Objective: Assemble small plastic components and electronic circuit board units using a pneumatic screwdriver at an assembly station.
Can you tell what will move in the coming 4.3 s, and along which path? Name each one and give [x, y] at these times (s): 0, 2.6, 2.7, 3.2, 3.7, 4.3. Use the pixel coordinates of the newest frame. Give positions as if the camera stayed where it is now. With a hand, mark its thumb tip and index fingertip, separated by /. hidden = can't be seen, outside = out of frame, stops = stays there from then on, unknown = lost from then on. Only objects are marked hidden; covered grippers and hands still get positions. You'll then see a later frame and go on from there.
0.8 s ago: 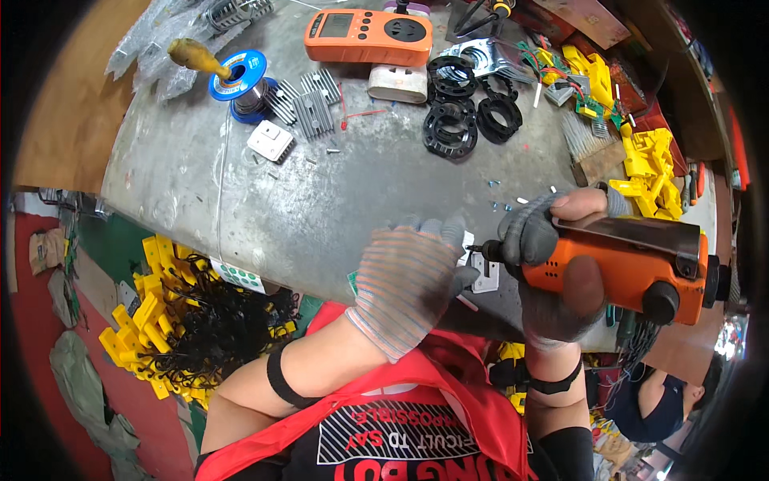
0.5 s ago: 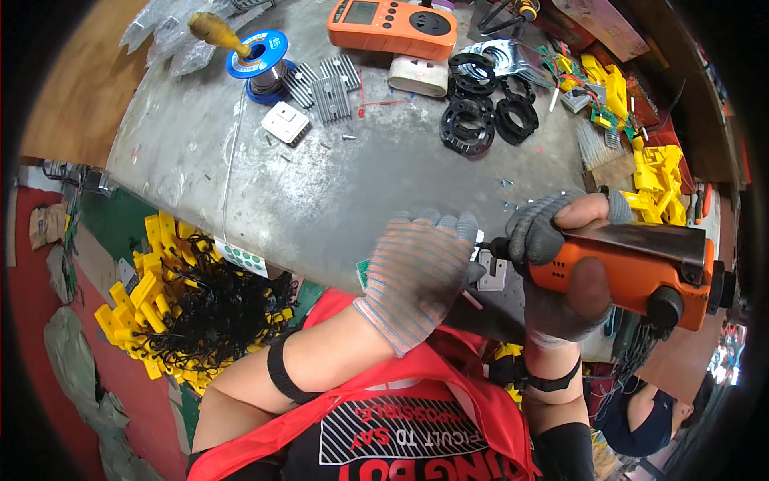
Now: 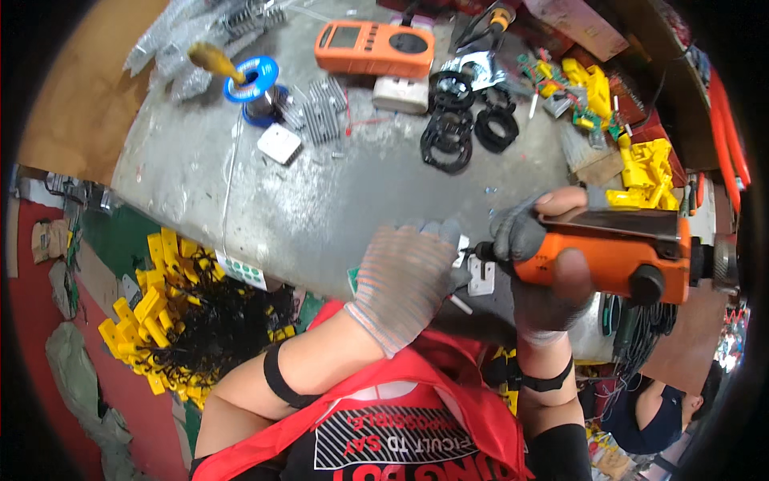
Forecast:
orange power screwdriver: [603, 259] hidden hidden [659, 302] stops
finned aluminium heat sink: hidden [442, 282] [441, 279] [418, 250] [417, 247] hidden
green circuit board with red wires: hidden [613, 270] [617, 275] [575, 302] [557, 342] [391, 287]
left hand: [459, 275]/[444, 246] [405, 257]/[414, 218] [427, 296]/[441, 247] [415, 227]/[421, 222] [417, 264]/[419, 226] [425, 285]/[429, 241]
right hand: [551, 253]/[541, 206] [636, 259]/[641, 248] [652, 273]/[658, 259] [620, 294]/[614, 278] [589, 288]/[575, 275] [422, 301]/[430, 274]

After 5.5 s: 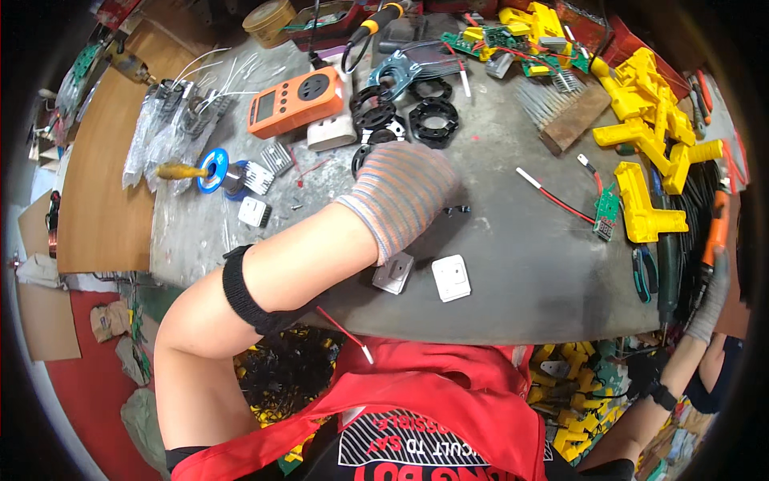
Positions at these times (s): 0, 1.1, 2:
orange power screwdriver: [716, 231] [631, 269] [635, 274]
small blue screw: hidden [390, 231] [406, 237]
left hand: [420, 197]/[424, 193] [380, 249]/[381, 230] [391, 242]/[394, 231]
right hand: [714, 252]/[710, 243] [681, 293]/[661, 169] [695, 312]/[666, 161]

